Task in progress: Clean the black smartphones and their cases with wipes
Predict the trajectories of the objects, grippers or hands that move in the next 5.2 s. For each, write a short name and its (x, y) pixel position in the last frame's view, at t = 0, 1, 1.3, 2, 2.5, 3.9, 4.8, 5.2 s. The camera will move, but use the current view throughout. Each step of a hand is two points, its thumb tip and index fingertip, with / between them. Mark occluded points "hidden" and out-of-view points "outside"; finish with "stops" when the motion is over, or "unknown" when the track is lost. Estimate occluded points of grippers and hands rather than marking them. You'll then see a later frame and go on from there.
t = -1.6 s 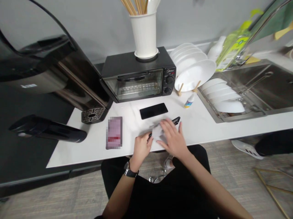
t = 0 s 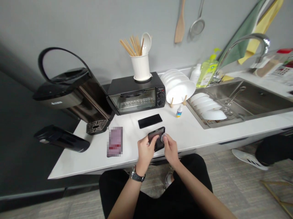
white cleaning wipe: (163, 137) (149, 133) (145, 129) (156, 131) (157, 130) (149, 139) (159, 132) (154, 133)
right hand: (164, 137)/(159, 139) (150, 135)/(143, 131) (149, 139)/(143, 132) (157, 132)/(154, 124) (157, 131)/(154, 125) (154, 136)/(149, 129) (159, 133)/(156, 132) (156, 133)/(152, 129)

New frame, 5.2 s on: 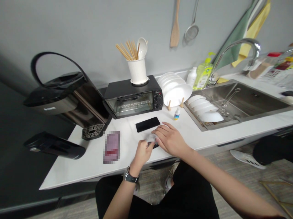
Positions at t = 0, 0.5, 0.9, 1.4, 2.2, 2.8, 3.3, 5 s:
white cleaning wipe: (152, 138) (143, 144) (146, 145) (153, 140) (156, 135) (146, 144) (150, 143) (143, 145)
right hand: (153, 138)/(150, 134) (147, 142)/(145, 136) (151, 142)/(148, 135) (154, 138)/(153, 135) (157, 134)/(155, 129) (150, 141)/(151, 138) (149, 143)/(148, 137) (146, 145)/(145, 136)

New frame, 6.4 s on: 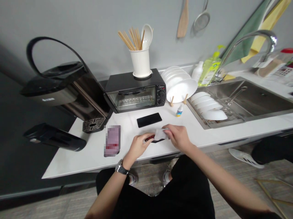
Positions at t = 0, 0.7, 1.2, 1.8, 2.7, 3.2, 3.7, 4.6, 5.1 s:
black smartphone in dark case: (156, 137) (160, 139) (160, 138) (162, 137) (162, 139) (161, 138) (162, 138) (157, 140) (158, 140)
white cleaning wipe: (160, 134) (167, 136) (167, 134) (172, 129) (153, 145) (145, 142) (152, 139) (164, 134) (166, 137)
left hand: (153, 139)/(153, 141) (154, 142)/(156, 141) (152, 143)/(154, 143) (152, 142)/(154, 142) (149, 144)/(152, 145) (149, 143)/(150, 148) (148, 145)/(150, 148) (153, 142)/(155, 142) (152, 143)/(155, 141)
right hand: (164, 132)/(163, 133) (170, 130)/(167, 130) (165, 132)/(162, 130) (169, 129)/(165, 129) (154, 140)/(154, 138) (147, 141)/(147, 139) (142, 144)/(143, 141) (162, 129)/(164, 136) (166, 132)/(166, 135)

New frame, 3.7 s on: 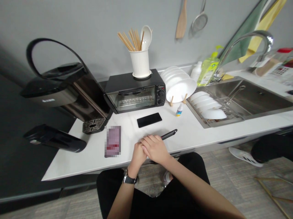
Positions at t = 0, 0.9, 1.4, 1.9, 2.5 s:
white cleaning wipe: (152, 139) (164, 134) (167, 137) (162, 137) hidden
left hand: (148, 145)/(150, 148) (153, 141)/(155, 141) stops
right hand: (143, 144)/(143, 141) (162, 129)/(164, 135) (166, 132)/(166, 135) (161, 137)/(161, 133) (166, 130)/(167, 133)

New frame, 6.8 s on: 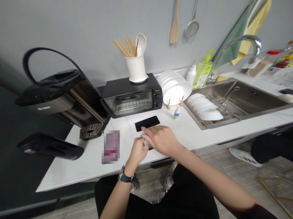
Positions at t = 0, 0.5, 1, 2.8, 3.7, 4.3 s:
white cleaning wipe: (146, 142) (166, 131) (148, 140) (142, 143) (142, 142) (152, 142)
right hand: (140, 138)/(143, 135) (141, 138)/(144, 135) (142, 136)/(143, 132) (142, 140)/(145, 134) (146, 138)/(145, 136) (160, 140)/(158, 140)

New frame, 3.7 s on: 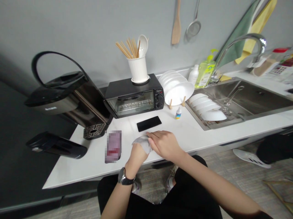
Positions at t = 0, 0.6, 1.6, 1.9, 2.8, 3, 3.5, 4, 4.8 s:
white cleaning wipe: (143, 143) (154, 142) (156, 147) (169, 137) (149, 149) (163, 148) (152, 149) (151, 145) (155, 151)
left hand: (150, 143)/(153, 146) (156, 147)/(157, 147) (149, 155)/(143, 136) (152, 155)/(146, 136) (143, 155)/(142, 137) (150, 156)/(144, 136) (148, 155)/(144, 136) (144, 154)/(144, 136) (148, 154)/(144, 136)
right hand: (148, 138)/(146, 137) (161, 140)/(159, 140) (155, 163)/(150, 150) (160, 152)/(160, 138) (147, 164)/(142, 152) (169, 155)/(165, 143) (157, 162)/(153, 149) (145, 156)/(142, 143) (154, 162)/(150, 148)

